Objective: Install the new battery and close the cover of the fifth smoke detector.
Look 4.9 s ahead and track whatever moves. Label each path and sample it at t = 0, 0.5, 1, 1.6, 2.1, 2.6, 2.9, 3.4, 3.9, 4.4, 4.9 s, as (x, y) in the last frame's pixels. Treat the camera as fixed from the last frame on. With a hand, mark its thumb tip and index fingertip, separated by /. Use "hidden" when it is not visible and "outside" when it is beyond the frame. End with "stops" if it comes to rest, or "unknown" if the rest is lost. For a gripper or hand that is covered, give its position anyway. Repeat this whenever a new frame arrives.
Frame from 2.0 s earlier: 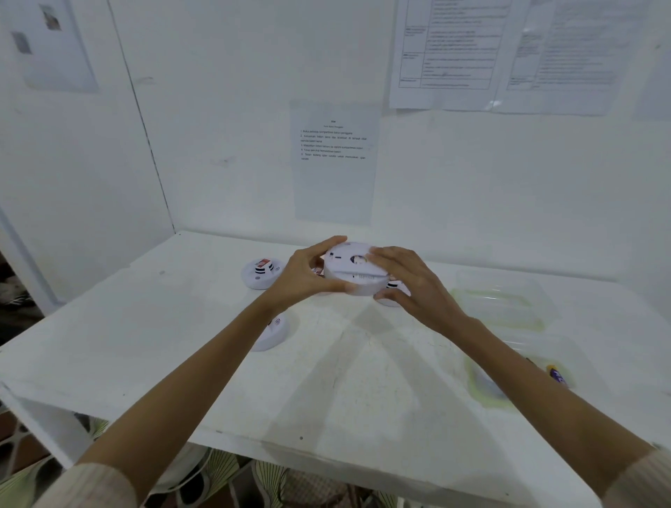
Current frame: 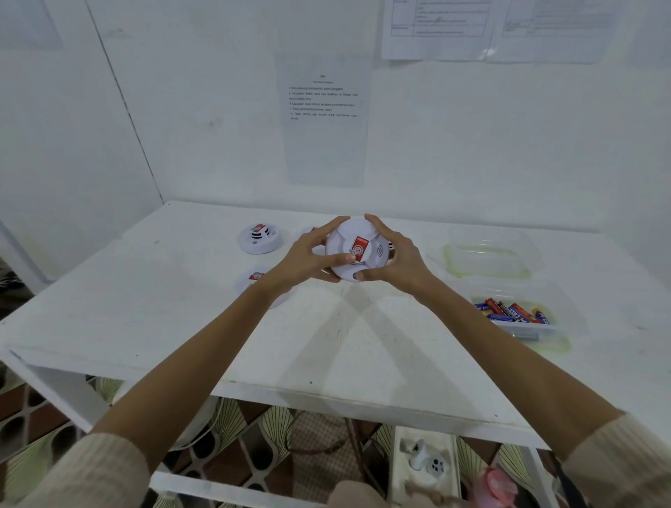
white round smoke detector: (358, 249) (356, 248) (356, 245) (360, 246) (360, 246) (363, 243) (362, 243) (366, 244) (370, 243) (370, 246) (355, 271)
left hand: (356, 256)/(349, 220) (355, 254)/(350, 223) (346, 274)/(347, 214) (351, 277)/(351, 216) (350, 275)/(351, 217) (350, 275)/(353, 214) (350, 273)/(352, 212) (353, 275)/(355, 214) (358, 276)/(357, 213) (358, 276)/(360, 214) (344, 299)/(342, 250)

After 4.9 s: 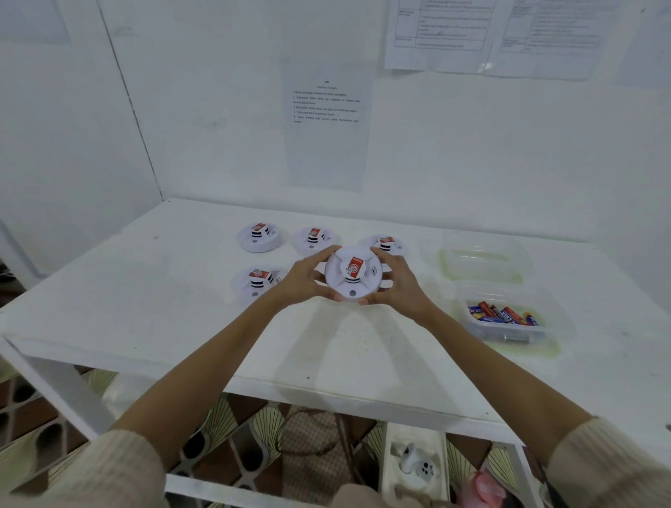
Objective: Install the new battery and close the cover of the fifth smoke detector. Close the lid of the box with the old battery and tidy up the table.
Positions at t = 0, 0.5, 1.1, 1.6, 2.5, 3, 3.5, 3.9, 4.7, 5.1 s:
white round smoke detector: (353, 271) (346, 291) (346, 293) stops
clear plastic box of batteries: (505, 315) (505, 315) (505, 315) (505, 315) (505, 315) (522, 322) (517, 320) (467, 307) (502, 319) (494, 323)
clear lid with green rim: (506, 333) (506, 333) (506, 333) (506, 333) (506, 333) (506, 333) (506, 333) (520, 332) (599, 242) (501, 294)
left hand: (343, 297)/(342, 250) (333, 314)/(334, 278) (339, 314)/(333, 284) (351, 310)/(340, 282) (485, 294)/(476, 267) (490, 288)/(479, 269) (464, 285)/(458, 262) (424, 270)/(420, 246) (446, 235)/(444, 240) (446, 271)/(429, 260)
right hand: (357, 303)/(371, 250) (351, 316)/(362, 276) (346, 316)/(357, 293) (353, 313)/(365, 279) (508, 295)/(521, 270) (546, 311)/(543, 290) (568, 313)/(573, 293) (553, 325)/(552, 306) (603, 242)/(597, 213) (538, 313)/(524, 303)

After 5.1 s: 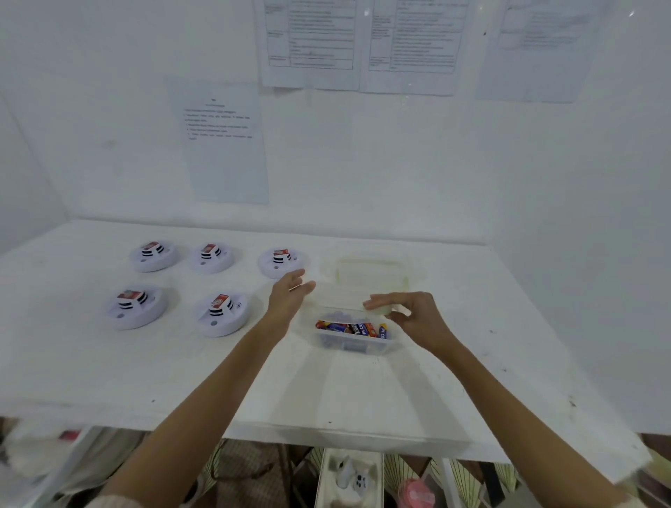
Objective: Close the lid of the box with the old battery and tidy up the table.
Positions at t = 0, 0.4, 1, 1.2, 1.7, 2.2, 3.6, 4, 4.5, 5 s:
clear lid with green rim: (351, 301) (353, 308) (352, 312) (354, 312) (355, 312) (359, 311) (358, 308) (359, 307) (359, 305) (361, 315)
left hand: (314, 281)/(305, 270) (317, 290)/(308, 280) (327, 294)/(308, 280) (337, 294)/(305, 281) (336, 292)/(313, 269) (335, 291)/(315, 268) (337, 290)/(305, 270) (338, 291)/(302, 271) (348, 294)/(323, 263) (348, 297)/(329, 266)
right hand: (391, 317)/(367, 308) (404, 336)/(370, 316) (377, 305)/(406, 299) (379, 303)/(407, 297) (383, 306)/(406, 306) (385, 304)/(427, 301) (368, 298)/(424, 293) (375, 297)/(425, 295) (373, 293)/(413, 275) (397, 300)/(428, 268)

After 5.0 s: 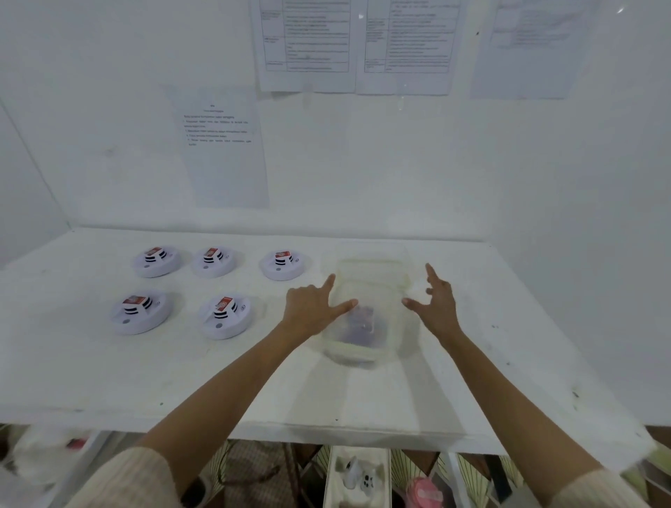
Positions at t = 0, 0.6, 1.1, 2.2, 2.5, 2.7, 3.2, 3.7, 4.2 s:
clear plastic box of batteries: (362, 327) (363, 333) (367, 328) (360, 322) (367, 321) (363, 322) (364, 316) (361, 296) (363, 288)
clear lid with green rim: (364, 313) (364, 317) (367, 314) (361, 308) (368, 308) (364, 309) (364, 304) (361, 284) (363, 276)
left hand: (351, 296)/(330, 266) (363, 299)/(324, 279) (361, 296)/(327, 274) (363, 292)/(352, 259) (370, 297)/(365, 265) (350, 292)/(351, 271) (350, 287)/(351, 275) (350, 267)/(349, 258) (350, 259)/(349, 251)
right hand: (399, 298)/(428, 265) (372, 303)/(410, 293) (367, 300)/(414, 288) (379, 292)/(372, 281) (392, 299)/(391, 293) (401, 310)/(403, 307) (380, 295)/(377, 282) (375, 274)/(373, 265) (374, 265)/(373, 257)

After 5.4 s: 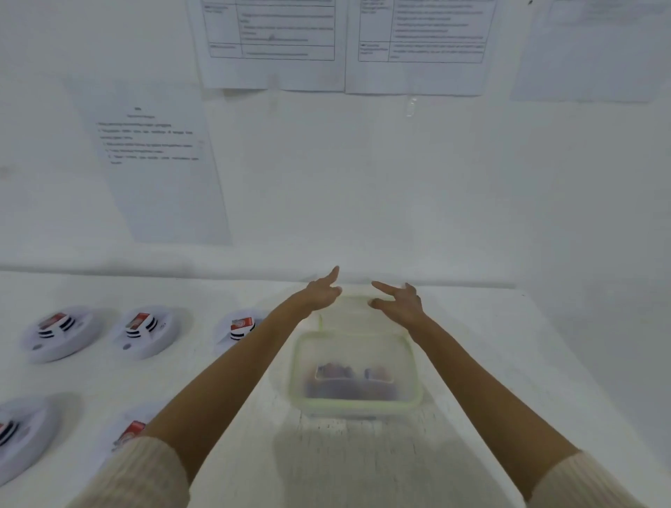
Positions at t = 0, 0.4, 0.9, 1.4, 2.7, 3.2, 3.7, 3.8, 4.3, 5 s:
clear lid with green rim: (356, 316) (356, 316) (353, 312) (416, 263) (348, 285) (353, 286) (353, 289) (353, 289) stops
left hand: (341, 287)/(336, 267) (320, 272)/(321, 256) (303, 279)/(304, 254) (305, 287)/(306, 263) (315, 282)/(308, 287) (317, 287)/(311, 284) (325, 282)/(302, 271) (338, 282)/(301, 272) (341, 282)/(305, 263) (343, 283)/(305, 261)
right hand: (367, 297)/(374, 279) (402, 270)/(398, 261) (399, 302)/(405, 288) (455, 241)/(463, 223) (372, 288)/(391, 260) (367, 286)/(401, 267) (368, 282)/(398, 276) (367, 281)/(402, 272) (370, 282)/(408, 281) (374, 286)/(401, 287)

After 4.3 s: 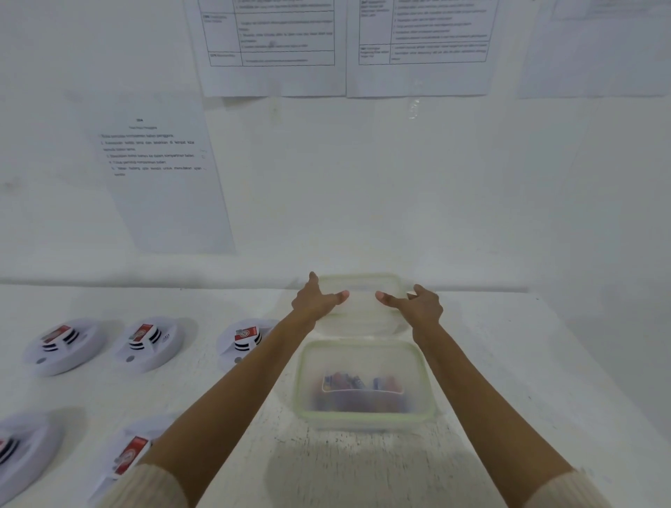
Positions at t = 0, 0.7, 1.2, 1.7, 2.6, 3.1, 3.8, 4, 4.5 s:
left hand: (347, 288)/(310, 269) (349, 290)/(309, 267) (349, 291)/(308, 263) (348, 291)/(309, 267) (350, 291)/(310, 266) (355, 294)/(340, 258) (354, 287)/(327, 260) (355, 290)/(311, 260) (358, 287)/(311, 265)
right hand: (377, 288)/(416, 287) (381, 292)/(409, 292) (371, 283)/(394, 279) (370, 283)/(403, 281) (371, 289)/(411, 279) (371, 287)/(406, 269) (356, 295)/(391, 273) (357, 296)/(375, 288) (367, 285)/(391, 279)

